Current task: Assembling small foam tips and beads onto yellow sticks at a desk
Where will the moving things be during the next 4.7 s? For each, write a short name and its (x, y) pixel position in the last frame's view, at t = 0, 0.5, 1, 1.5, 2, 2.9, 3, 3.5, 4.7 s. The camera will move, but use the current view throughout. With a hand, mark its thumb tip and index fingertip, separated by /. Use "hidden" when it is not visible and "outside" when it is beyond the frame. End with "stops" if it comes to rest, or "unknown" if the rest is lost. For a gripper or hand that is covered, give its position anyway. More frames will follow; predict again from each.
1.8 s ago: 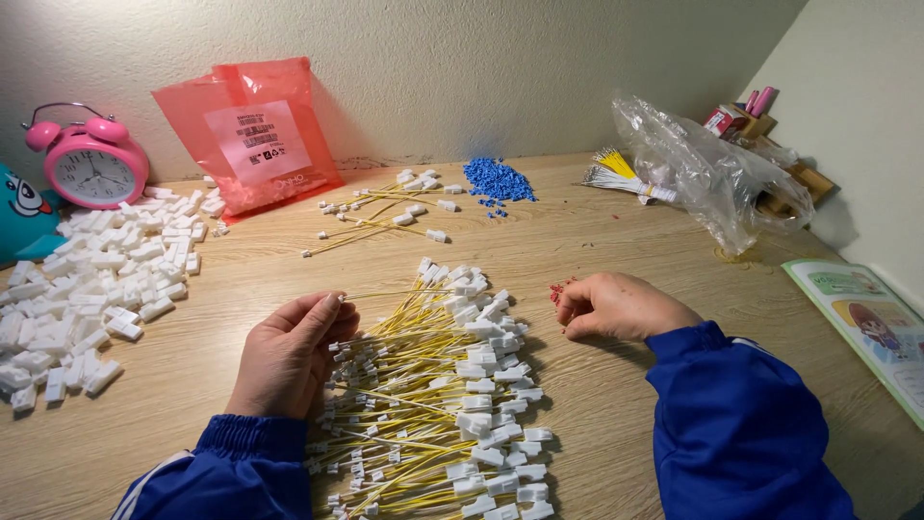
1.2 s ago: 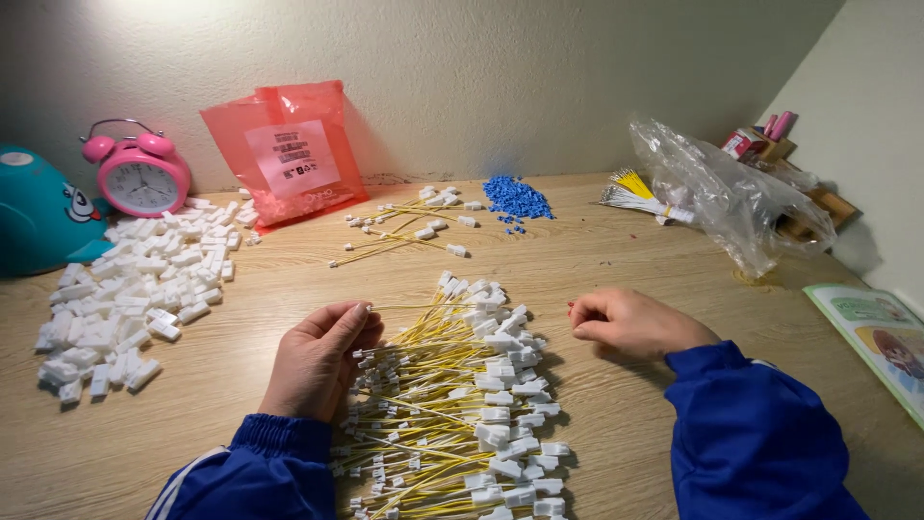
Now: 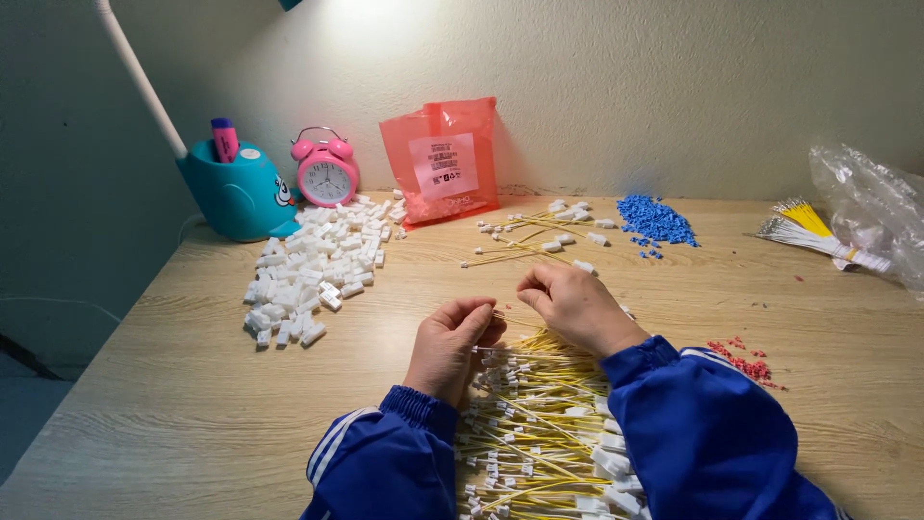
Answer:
right hand: (520, 294)/(525, 297) (509, 300)/(515, 301) (509, 305)/(515, 308) (513, 296)/(517, 301) (514, 295)/(519, 293) (514, 308)/(506, 298) (513, 316)/(504, 308) (504, 317)/(495, 301) (504, 315)/(496, 309)

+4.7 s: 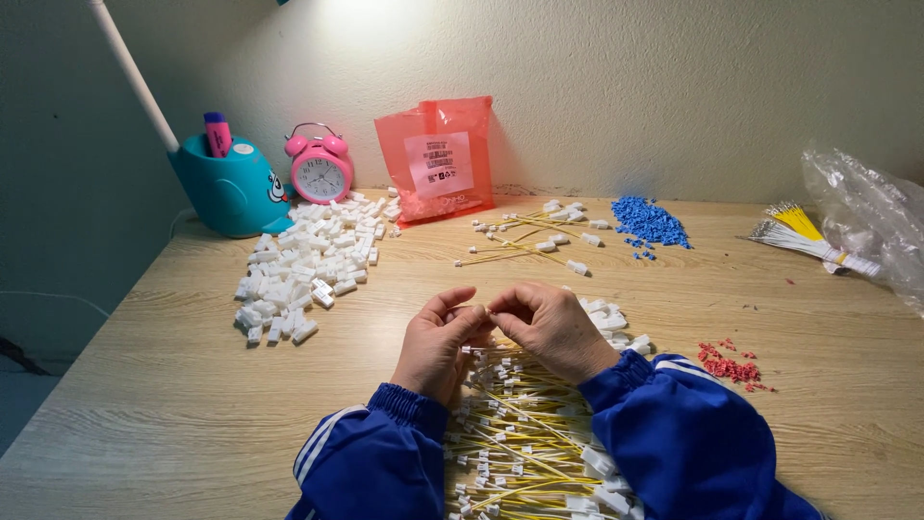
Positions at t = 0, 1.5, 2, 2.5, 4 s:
yellow wire with white connectors: (501, 256) (501, 256) (499, 256) (513, 281) (519, 315)
left hand: (481, 311)/(471, 295) (492, 321)/(485, 297) (485, 322)/(484, 295) (467, 298)/(463, 289) (470, 311)/(474, 303)
right hand: (496, 316)/(488, 310) (512, 317)/(503, 328) (518, 252)/(516, 251) (543, 277)/(552, 278) (693, 335)/(695, 338)

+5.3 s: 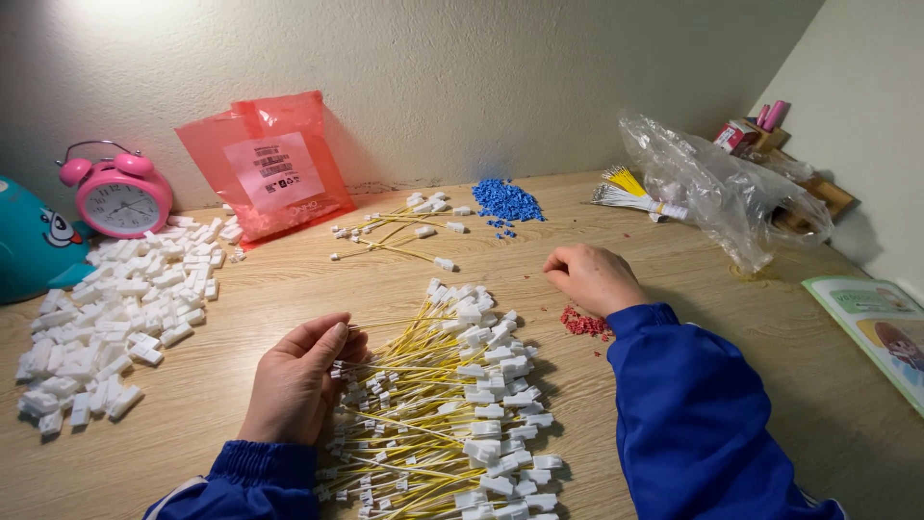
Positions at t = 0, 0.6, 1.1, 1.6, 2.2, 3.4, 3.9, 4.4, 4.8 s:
yellow wire with white connectors: (397, 321) (393, 321) (394, 320) (394, 322) (400, 323) (381, 323) stops
right hand: (550, 273)/(547, 274) (528, 272)/(533, 277) (534, 264)/(536, 273) (525, 274)/(530, 280) (499, 255)/(493, 248) (361, 330)/(338, 311) (359, 328)/(357, 326) (355, 335)/(358, 336) (374, 333)/(367, 330)

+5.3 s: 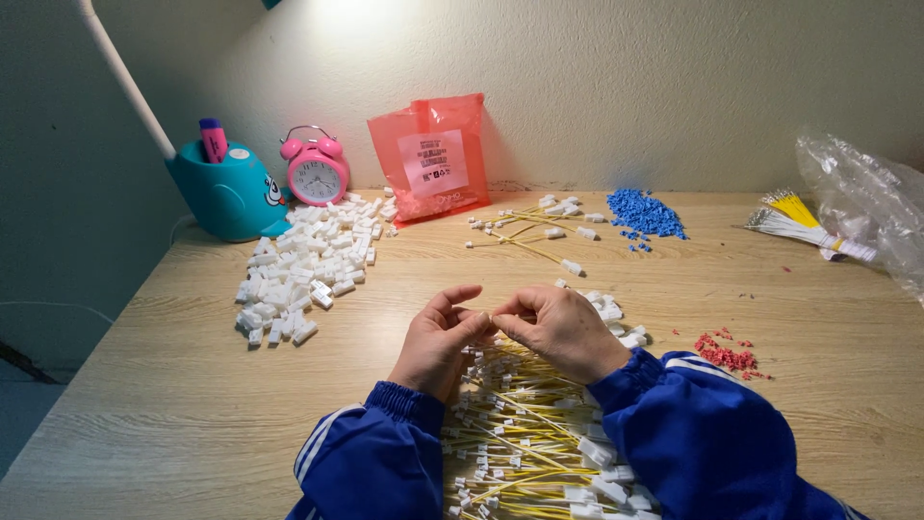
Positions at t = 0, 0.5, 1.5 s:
yellow wire with white connectors: (511, 241) (510, 240) (520, 301)
left hand: (489, 318)/(478, 291) (488, 316)/(484, 293) (474, 301)/(480, 293)
right hand: (499, 323)/(500, 325) (534, 239)/(529, 236) (555, 298)/(560, 304)

